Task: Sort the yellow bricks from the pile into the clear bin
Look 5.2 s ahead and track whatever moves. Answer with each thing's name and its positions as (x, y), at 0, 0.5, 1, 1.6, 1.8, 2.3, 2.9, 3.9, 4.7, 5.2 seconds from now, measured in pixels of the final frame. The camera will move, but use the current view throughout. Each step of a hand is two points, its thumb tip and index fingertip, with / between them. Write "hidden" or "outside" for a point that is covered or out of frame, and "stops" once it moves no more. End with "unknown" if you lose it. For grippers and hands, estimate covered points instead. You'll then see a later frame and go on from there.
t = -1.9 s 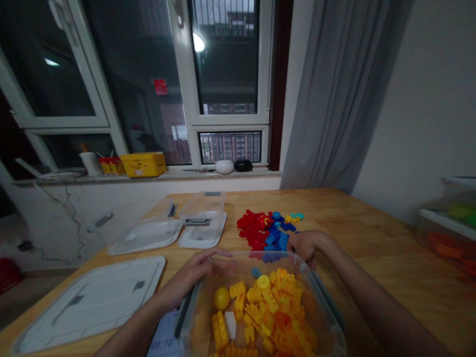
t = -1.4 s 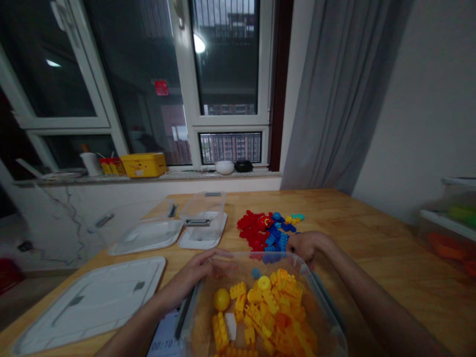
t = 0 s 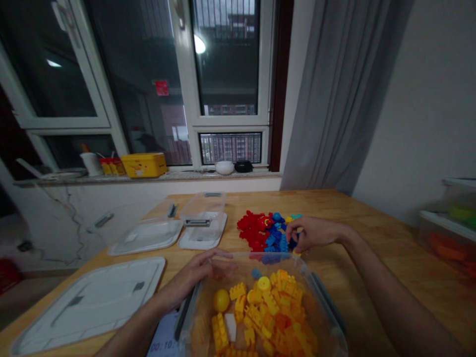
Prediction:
clear plastic bin: (262, 309) (262, 310) (262, 310) (259, 316) (255, 319) (254, 320) (255, 320) (255, 321) (261, 312) (261, 310)
round yellow piece: hidden hidden hidden hidden hidden hidden hidden (294, 252) (282, 267) (277, 306)
left hand: (217, 270)/(232, 259) (217, 269)/(233, 259) (217, 270)/(233, 261) (215, 275)/(232, 264) (214, 280)/(233, 266) (218, 275)/(233, 268) (218, 275)/(233, 267) (217, 278)/(234, 268) (216, 270)/(230, 263) (214, 269)/(230, 261)
right hand: (298, 255)/(290, 245) (278, 243)/(279, 236) (271, 249)/(273, 242) (285, 256)/(284, 248) (293, 273)/(287, 261) unknown

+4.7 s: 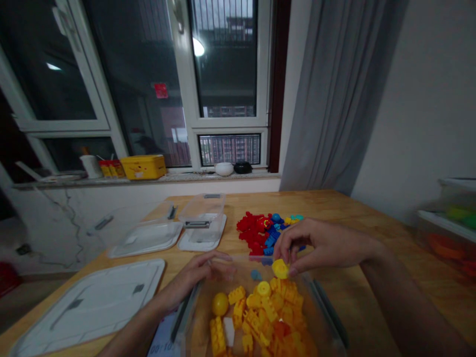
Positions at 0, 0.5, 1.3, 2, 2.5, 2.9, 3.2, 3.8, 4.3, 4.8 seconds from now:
round yellow piece: (280, 268) (275, 307) hidden hidden hidden hidden hidden hidden hidden hidden
small yellow brick: hidden hidden hidden hidden hidden (294, 247) (291, 238) (283, 263) hidden hidden
right hand: (291, 279)/(284, 267) (284, 273)/(274, 258) (300, 273)/(295, 262) (299, 290)/(299, 295) (298, 276)/(292, 272) (295, 243)/(288, 244) (295, 238)/(288, 234) (288, 264)/(277, 258) (290, 260)/(276, 254) (312, 230)/(310, 228)

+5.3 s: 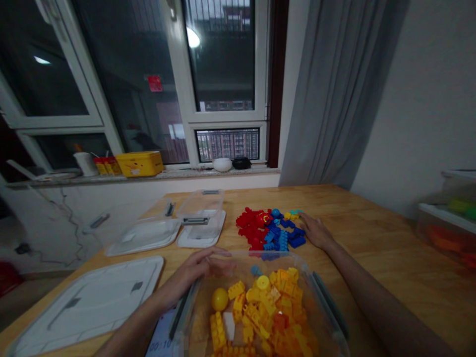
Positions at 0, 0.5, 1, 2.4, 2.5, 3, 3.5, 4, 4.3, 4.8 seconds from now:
small yellow brick: hidden hidden hidden (267, 253) (272, 263) hidden hidden hidden hidden hidden

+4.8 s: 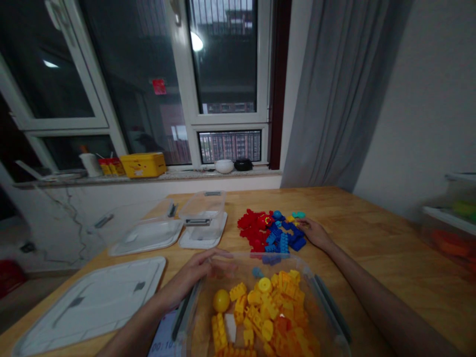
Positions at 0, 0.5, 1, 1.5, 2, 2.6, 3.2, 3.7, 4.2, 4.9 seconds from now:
small flat yellow brick: (297, 223) (300, 218) (288, 191) (264, 283) hidden hidden hidden hidden hidden hidden
chunky yellow brick: (290, 219) (290, 219) (290, 219) (290, 219) (290, 219) (290, 219) (292, 220) (302, 203) (280, 200) (236, 338)
right hand: (299, 225)/(295, 221) (302, 215)/(301, 215) (293, 191)/(291, 189) (269, 267)/(264, 260) (285, 203)/(283, 205) (294, 223)/(291, 217) (296, 222)/(293, 220) (303, 203)/(301, 205) (284, 200)/(282, 202) (285, 199)/(282, 207)

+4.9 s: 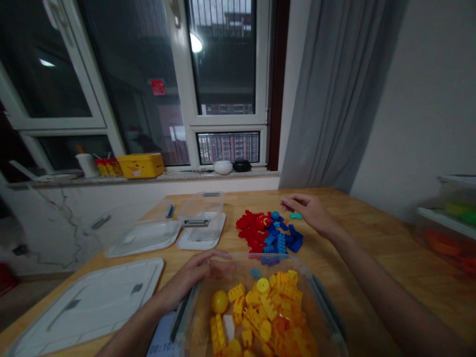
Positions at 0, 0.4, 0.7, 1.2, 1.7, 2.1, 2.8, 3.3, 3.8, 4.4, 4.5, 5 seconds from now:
flat tan brick: hidden hidden hidden hidden hidden hidden hidden (321, 228) (290, 244) (255, 283) stops
left hand: (216, 269)/(231, 259) (214, 270)/(229, 259) (214, 271)/(229, 261) (215, 270)/(229, 260) (215, 271)/(229, 260) (215, 270)/(229, 259) (216, 270)/(229, 259) (216, 268)/(230, 259) (214, 268)/(229, 263) (213, 258)/(227, 257) (209, 250)/(224, 250) (181, 257)/(175, 249)

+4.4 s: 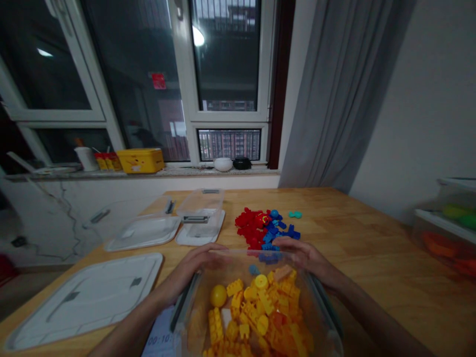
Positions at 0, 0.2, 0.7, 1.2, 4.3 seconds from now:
large white lid with grey handle: (98, 293) (98, 293) (98, 293) (90, 296) (263, 273)
left hand: (212, 255)/(226, 253) (208, 246)/(223, 246) (181, 252)/(174, 244) (168, 270)/(166, 252) (205, 252)/(202, 233)
right hand: (291, 256)/(277, 249) (295, 238)/(283, 238) (293, 234)/(289, 239) (293, 235)/(288, 240) (323, 243)/(304, 260)

